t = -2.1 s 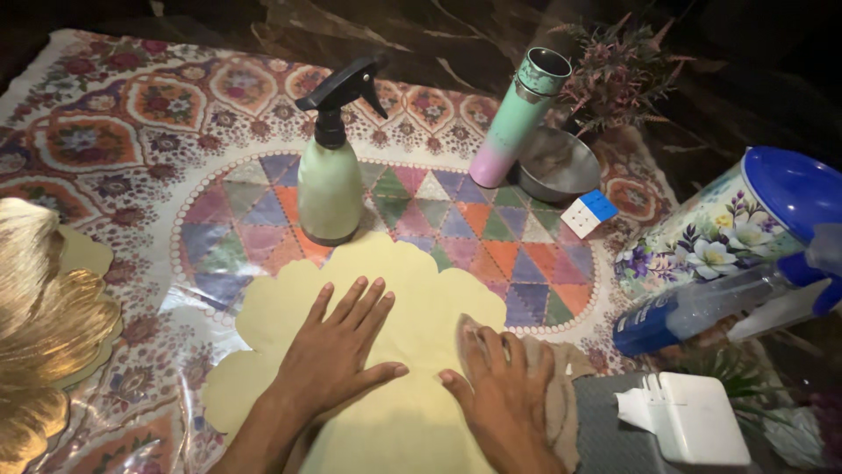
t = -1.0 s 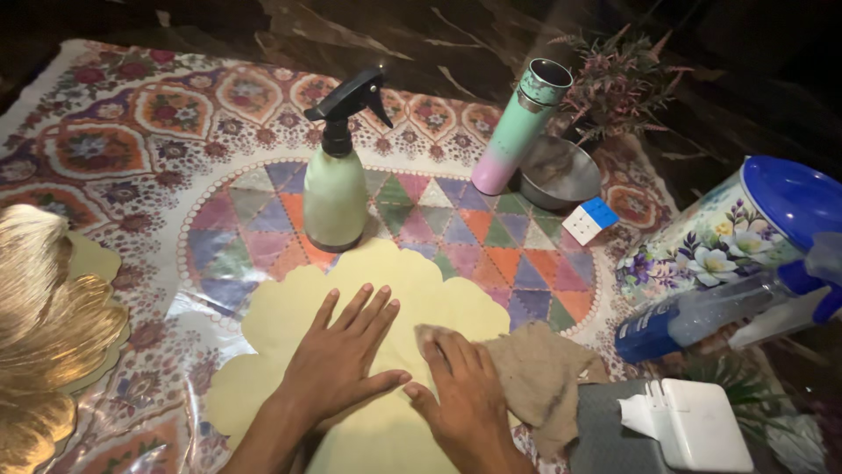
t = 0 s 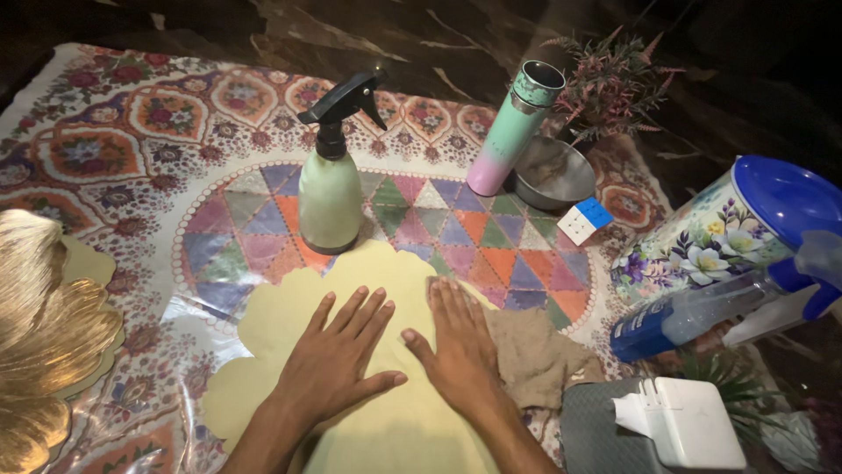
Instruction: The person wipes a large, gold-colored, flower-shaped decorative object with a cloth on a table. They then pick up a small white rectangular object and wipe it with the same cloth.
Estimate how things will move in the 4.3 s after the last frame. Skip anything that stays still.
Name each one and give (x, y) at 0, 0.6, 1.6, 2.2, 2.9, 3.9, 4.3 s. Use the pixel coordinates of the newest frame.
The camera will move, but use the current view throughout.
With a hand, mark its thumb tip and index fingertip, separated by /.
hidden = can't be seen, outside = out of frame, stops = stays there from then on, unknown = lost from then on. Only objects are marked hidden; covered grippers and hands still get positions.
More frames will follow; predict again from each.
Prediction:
brown cleaning cloth: (524, 353) (549, 355) (530, 355) (523, 360) (464, 357) (474, 326) (461, 330)
pale yellow flower-shaped placemat: (380, 387) (380, 387) (380, 387) (380, 387) (388, 378) (418, 357) (421, 355)
left hand: (404, 377)/(384, 303) (404, 375)/(383, 303) (392, 360)/(377, 297) (294, 267)/(322, 251) (302, 304)/(305, 289) (316, 315)/(322, 302) (315, 317)/(325, 291)
right hand: (405, 333)/(437, 280) (465, 327)/(491, 289) (420, 364)/(437, 310) (420, 356)/(426, 319) (324, 427)/(330, 355) (343, 390)/(359, 329) (329, 381)/(351, 322)

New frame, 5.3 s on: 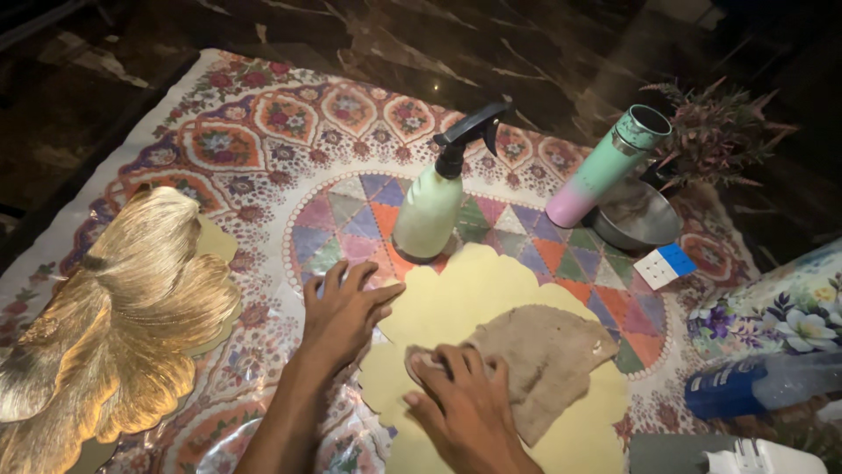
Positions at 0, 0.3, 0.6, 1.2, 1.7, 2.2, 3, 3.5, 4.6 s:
brown cleaning cloth: (533, 361) (539, 364) (535, 366) (534, 365) (534, 363) (525, 356) (524, 357) (531, 363) (534, 398)
left hand: (388, 311)/(401, 290) (398, 371)/(404, 298) (397, 380)/(405, 299) (400, 378)/(404, 299) (401, 376)/(407, 297) (398, 374)/(405, 294) (397, 372)/(403, 295) (392, 386)/(402, 292) (395, 388)/(400, 287)
right hand: (408, 400)/(415, 363) (430, 409)/(436, 393) (408, 398)/(412, 353) (433, 405)/(432, 371) (423, 393)/(421, 357) (390, 372)/(393, 333) (395, 382)/(391, 342) (413, 397)/(405, 352) outside/(441, 440)

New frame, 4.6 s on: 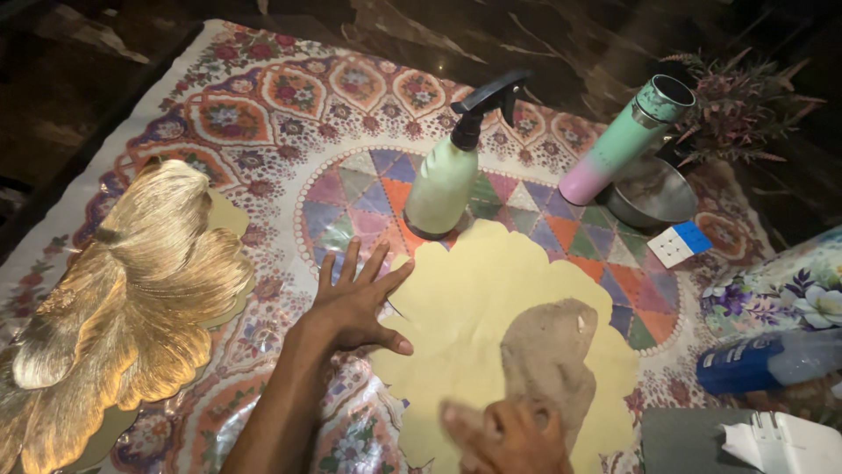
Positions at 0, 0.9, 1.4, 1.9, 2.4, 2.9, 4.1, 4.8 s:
brown cleaning cloth: (542, 371) (594, 327) (592, 329) (578, 345) (559, 354) (561, 356) stops
pale yellow flower-shaped placemat: (505, 349) (519, 330) (516, 326) stops
left hand: (405, 361)/(409, 262) (458, 332)/(466, 294) (478, 341)/(481, 321) (471, 335)/(474, 291) stops
right hand: (461, 457)/(450, 412) (537, 348)/(541, 314) (522, 353)/(522, 334) (494, 403)/(498, 395) (469, 417)/(469, 410) (490, 427)/(488, 420) (486, 423)/(482, 417) (494, 400)/(491, 394)

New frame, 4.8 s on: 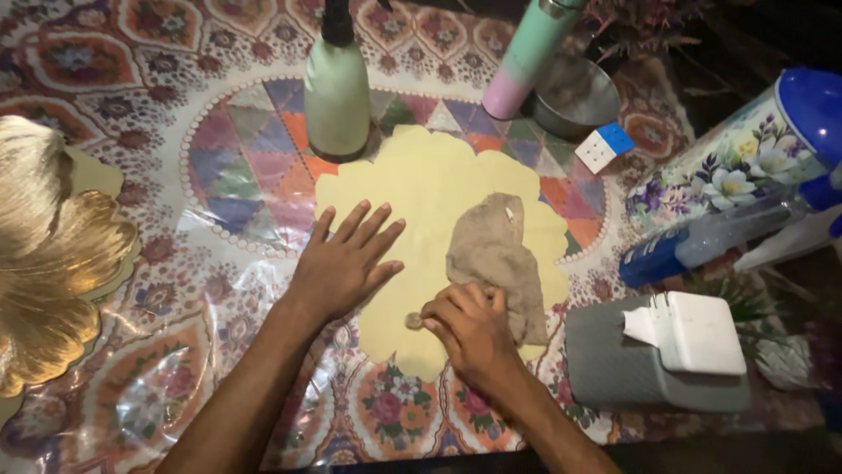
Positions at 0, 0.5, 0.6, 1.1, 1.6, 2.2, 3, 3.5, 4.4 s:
brown cleaning cloth: (495, 270) (503, 265) (492, 276) (490, 275) (490, 276) (497, 280) (504, 271) (480, 273) (531, 258)
right hand: (427, 322)/(424, 318) (434, 334)/(427, 337) (412, 381)/(410, 376) (414, 354)/(405, 351) (422, 378)/(423, 384) (440, 409)/(442, 405) (419, 305)/(419, 300) (382, 318)/(381, 316) (459, 252)/(461, 249)

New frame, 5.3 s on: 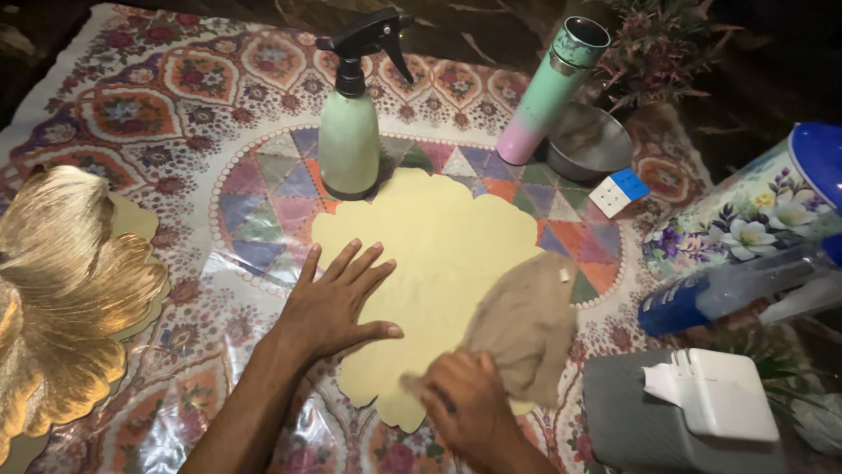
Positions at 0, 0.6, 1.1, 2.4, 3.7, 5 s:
brown cleaning cloth: (521, 329) (512, 337) (520, 340) (481, 334) (546, 335) (537, 335)
left hand: (400, 337)/(387, 262) (402, 341)/(388, 261) (400, 343)/(391, 259) (387, 293)/(394, 260) (395, 297)/(380, 250) (387, 295)/(373, 249)
right hand: (429, 392)/(430, 384) (434, 392)/(432, 384) (423, 416)/(414, 395) (370, 385)/(374, 377) (452, 366)/(460, 364) (450, 404)/(445, 399)

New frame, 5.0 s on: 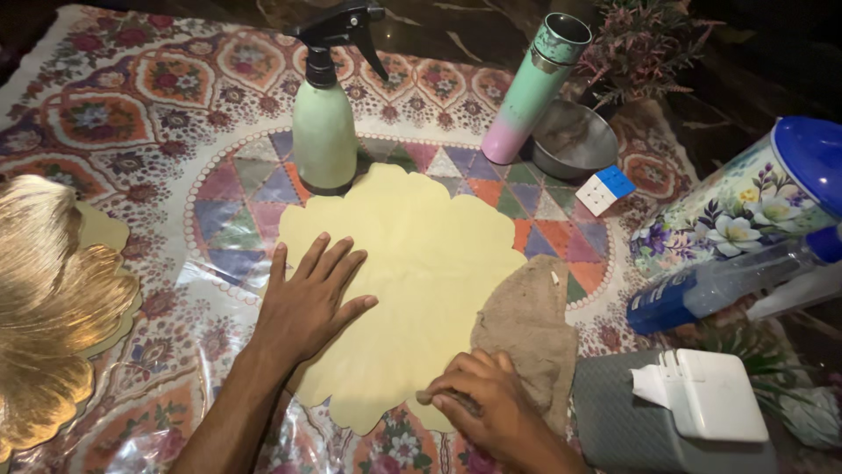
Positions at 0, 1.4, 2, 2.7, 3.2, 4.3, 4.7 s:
brown cleaning cloth: (524, 337) (496, 358) (510, 345) (523, 329) (547, 324) (501, 353) (501, 351)
pale yellow flower-shaped placemat: (401, 292) (402, 294) (403, 291) (403, 287) (391, 292) (366, 306) (365, 308)
left hand: (372, 301)/(356, 254) (373, 302)/(357, 253) (374, 298)/(357, 251) (374, 296)/(358, 248) (377, 293)/(348, 248) (405, 310)/(380, 252) (406, 309)/(381, 252)
right hand: (438, 411)/(432, 405) (386, 424)/(381, 413) (418, 391)/(412, 382) (445, 360)/(441, 352) (473, 337)/(475, 330) (407, 451)/(396, 446) (398, 417)/(397, 410)

